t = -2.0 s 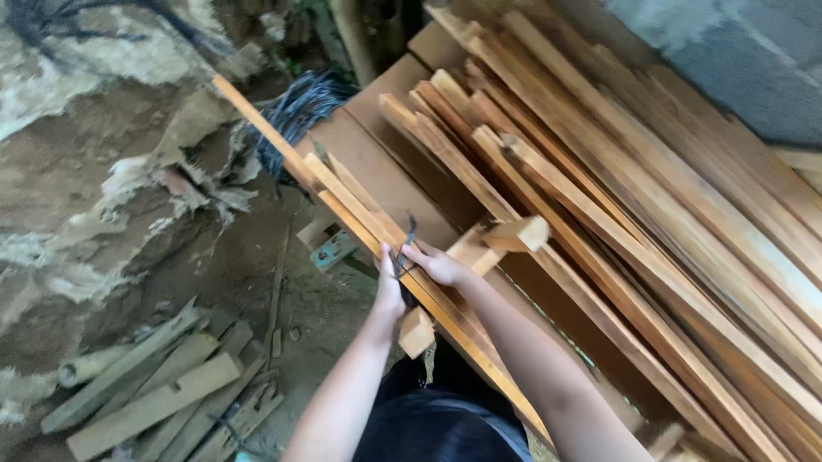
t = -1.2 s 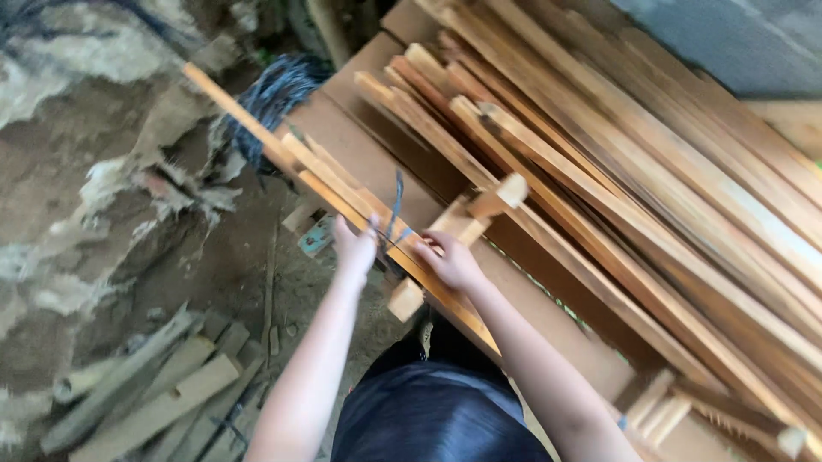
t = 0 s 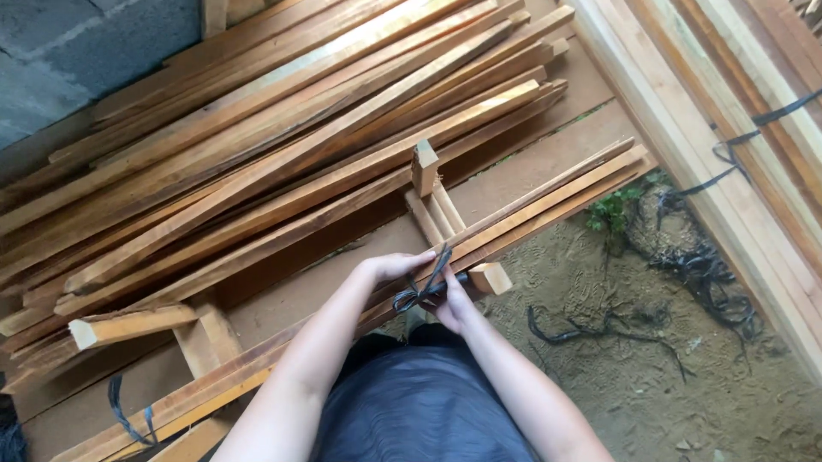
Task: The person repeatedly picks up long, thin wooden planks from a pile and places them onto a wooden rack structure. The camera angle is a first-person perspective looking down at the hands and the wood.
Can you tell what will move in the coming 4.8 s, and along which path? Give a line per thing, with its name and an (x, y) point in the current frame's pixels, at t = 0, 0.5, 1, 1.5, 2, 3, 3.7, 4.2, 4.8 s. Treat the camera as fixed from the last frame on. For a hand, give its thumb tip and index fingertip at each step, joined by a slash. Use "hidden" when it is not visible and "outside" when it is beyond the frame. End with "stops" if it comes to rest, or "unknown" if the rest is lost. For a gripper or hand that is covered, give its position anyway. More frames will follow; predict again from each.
tied bundle of wooden planks: (327, 334) (329, 333) (333, 325) (345, 329) (344, 325) (335, 314) (333, 321) (344, 317) (344, 318)
left hand: (435, 254)/(422, 266) (437, 280)/(423, 269) (304, 317)/(289, 305) (305, 348)/(300, 344) (294, 345)/(290, 338) (306, 368)/(276, 317) (302, 337)/(279, 323) (434, 277)/(408, 249) (434, 289)/(406, 255)
right hand: (446, 253)/(434, 274) (438, 248)/(422, 271) (339, 305)/(347, 289) (330, 326)/(361, 296) (335, 321)/(360, 296) (361, 341)/(342, 284) (386, 311)/(384, 312) (450, 255)/(446, 272) (442, 244)/(432, 269)

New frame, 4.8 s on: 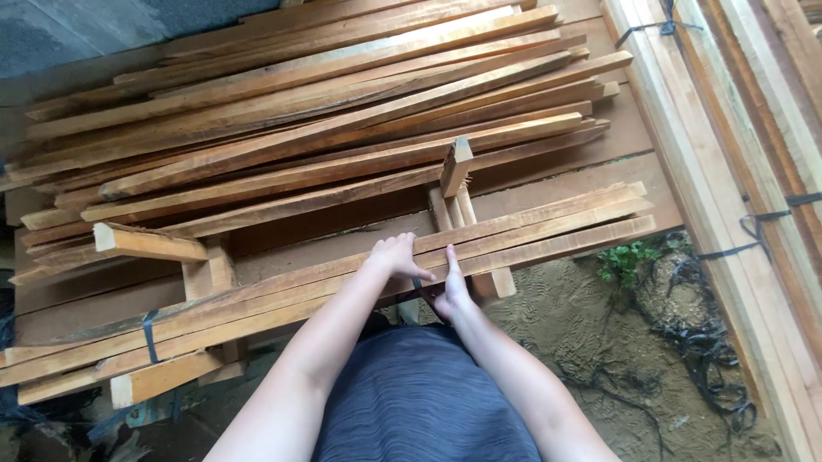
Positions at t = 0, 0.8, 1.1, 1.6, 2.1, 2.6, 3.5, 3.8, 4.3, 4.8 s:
tied bundle of wooden planks: (340, 289) (321, 295) (321, 295) (297, 294) (288, 304) (253, 294) (319, 292) (323, 297) (326, 304) (320, 307)
left hand: (434, 277)/(414, 241) (248, 278)/(234, 265) (18, 345)/outside (95, 340)/(149, 322) (99, 342)/(156, 320) (90, 324)/(84, 363) (325, 299)/(312, 271) (317, 316)/(300, 275) (312, 328)/(312, 288) (338, 294)/(325, 285)
right hand: (453, 234)/(437, 259) (299, 284)/(307, 276) (182, 307)/(190, 298) (108, 334)/(151, 307) (117, 333)/(166, 309) (186, 310)/(189, 294) (338, 291)/(372, 261) (359, 302)/(371, 260) (373, 318)/(370, 276) (369, 292)/(375, 276)

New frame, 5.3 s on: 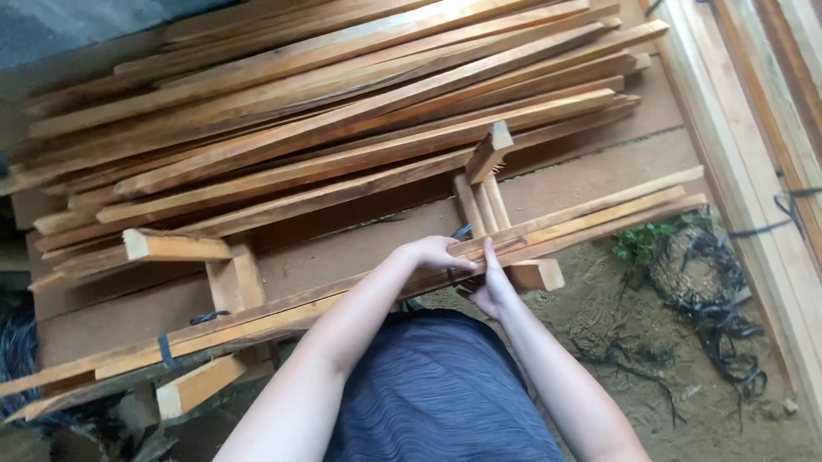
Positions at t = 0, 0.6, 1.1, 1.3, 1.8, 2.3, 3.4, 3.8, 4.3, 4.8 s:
tied bundle of wooden planks: (353, 298) (353, 298) (347, 298) (334, 301) (343, 309) (330, 295) (345, 286) (342, 283) (360, 278) (367, 275)
left hand: (475, 270)/(464, 254) (461, 277)/(452, 245) (346, 326)/(334, 272) (326, 317)/(329, 276) (349, 330)/(336, 284) (347, 320)/(333, 282) (356, 314)/(339, 254) (378, 286)/(352, 248) (463, 249)/(445, 230) (472, 236)/(446, 230)
right hand: (493, 224)/(463, 252) (473, 251)/(460, 276) (360, 316)/(367, 273) (349, 316)/(368, 291) (342, 284)/(377, 277) (351, 263)/(386, 264) (345, 263)/(386, 256) (422, 262)/(424, 277) (466, 246)/(467, 282) (466, 243)/(472, 272)

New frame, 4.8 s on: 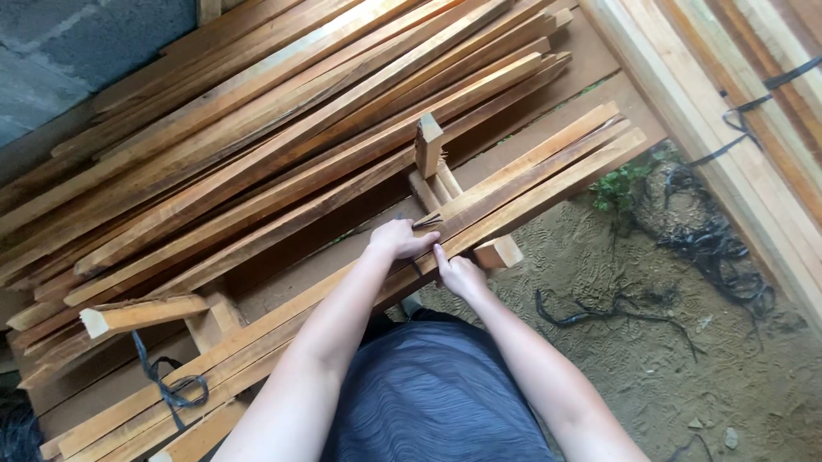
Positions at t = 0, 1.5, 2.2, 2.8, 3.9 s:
tied bundle of wooden planks: (340, 298) (316, 324) (319, 326) (381, 279) (713, 152)
left hand: (437, 237)/(413, 234) (305, 359)/(313, 381) (260, 357)/(286, 346) (286, 303)/(315, 301) (698, 66)/(602, 115)
right hand: (429, 246)/(446, 272) (338, 294)/(368, 270) (349, 294)/(389, 273) (458, 249)/(505, 220) outside/(813, 203)

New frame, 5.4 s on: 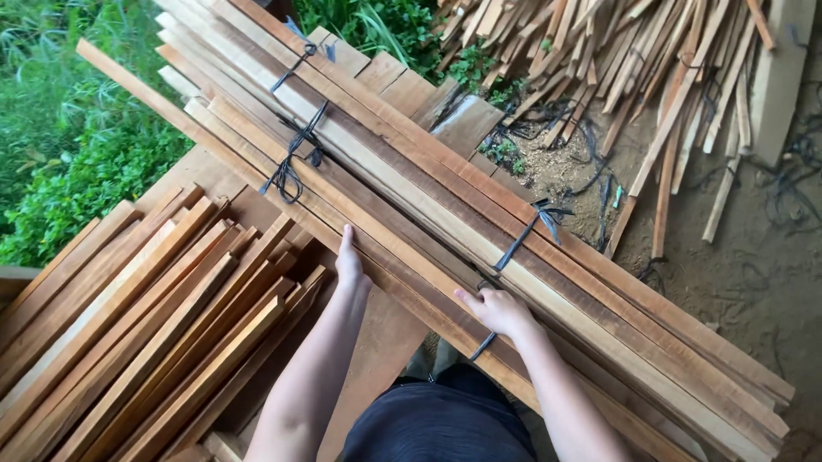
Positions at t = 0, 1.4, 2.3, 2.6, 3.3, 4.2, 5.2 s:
tied bundle of wooden planks: (398, 272) (399, 249) (394, 273) (394, 268) (402, 195) stops
left hand: (349, 219)/(352, 240) (375, 236)/(376, 248) (366, 253)/(366, 262) (364, 253)/(363, 264) (354, 340)/(322, 329) outside outside
right hand: (458, 292)/(480, 304) (437, 305)/(454, 248) (428, 326)/(450, 272) (423, 320)/(448, 269) (431, 340)/(435, 314) outside outside

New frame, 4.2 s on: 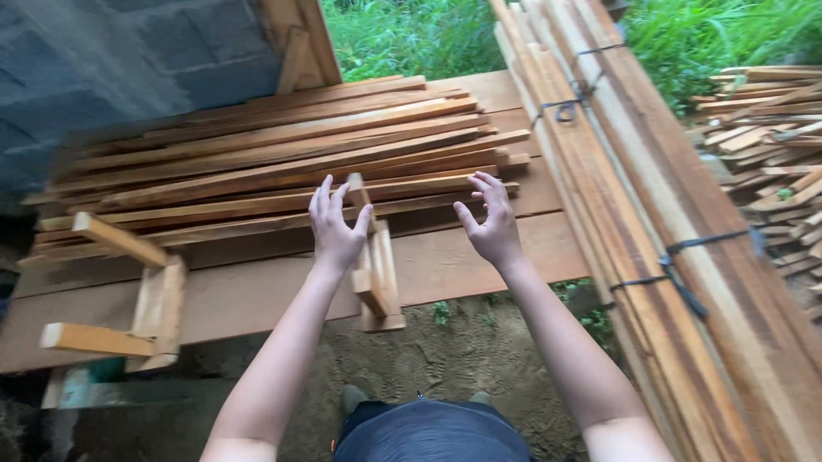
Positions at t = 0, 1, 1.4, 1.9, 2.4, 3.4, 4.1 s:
long thin wooden plank: (308, 168) (308, 168) (312, 164) (281, 162) (241, 198) (282, 254) (269, 311)
left hand: (372, 208)/(350, 185) (249, 190)/(240, 177) (259, 172)/(251, 155) (205, 172)/(205, 154) (142, 211)/(145, 190) (213, 268)/(212, 249) (196, 312)/(192, 302)
right hand: (456, 206)/(468, 179) (282, 159)/(295, 147) (312, 155)/(327, 135) (282, 151)/(282, 130) (238, 182)/(249, 163) (299, 252)/(304, 233) (289, 299)/(293, 285)

